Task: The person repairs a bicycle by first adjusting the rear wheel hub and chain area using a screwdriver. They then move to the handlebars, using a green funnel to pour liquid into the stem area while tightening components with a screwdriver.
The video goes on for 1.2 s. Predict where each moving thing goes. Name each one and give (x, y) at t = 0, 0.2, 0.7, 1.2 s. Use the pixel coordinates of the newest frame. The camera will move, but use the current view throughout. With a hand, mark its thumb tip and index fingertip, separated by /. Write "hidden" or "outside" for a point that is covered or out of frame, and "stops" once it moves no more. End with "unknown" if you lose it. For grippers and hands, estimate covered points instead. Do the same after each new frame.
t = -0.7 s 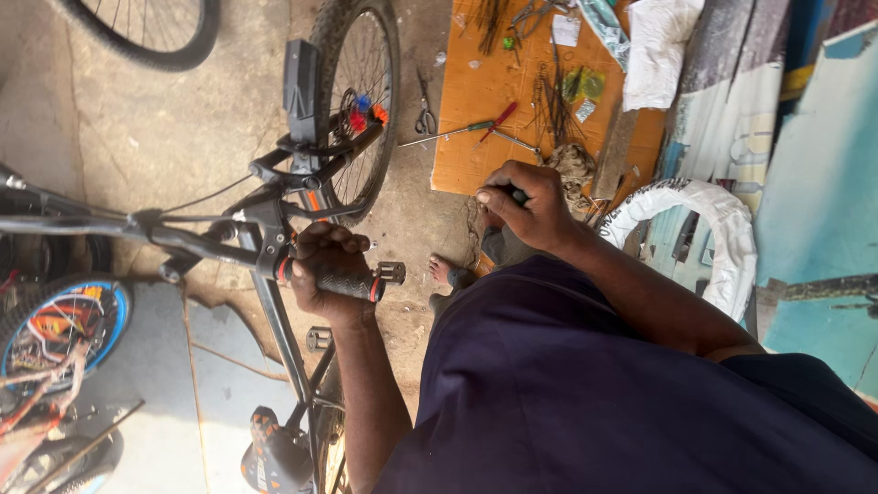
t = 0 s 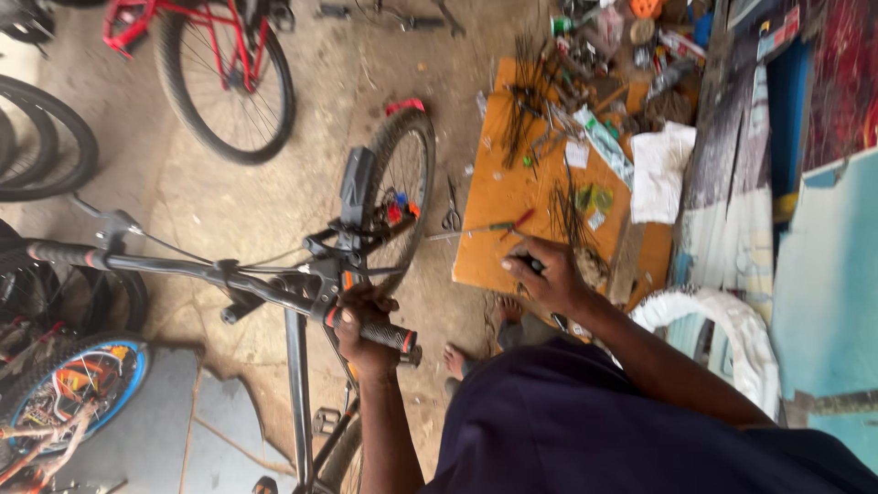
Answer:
screwdriver with black and green handle: (528, 262) (524, 265) (532, 261) (563, 237)
left hand: (347, 314)/(362, 283) (351, 310)/(354, 284) (352, 310)/(350, 287) (386, 295)/(402, 288)
right hand: (507, 264)/(513, 259) (504, 266)/(508, 262) (515, 261)/(521, 259) (550, 235)/(557, 235)

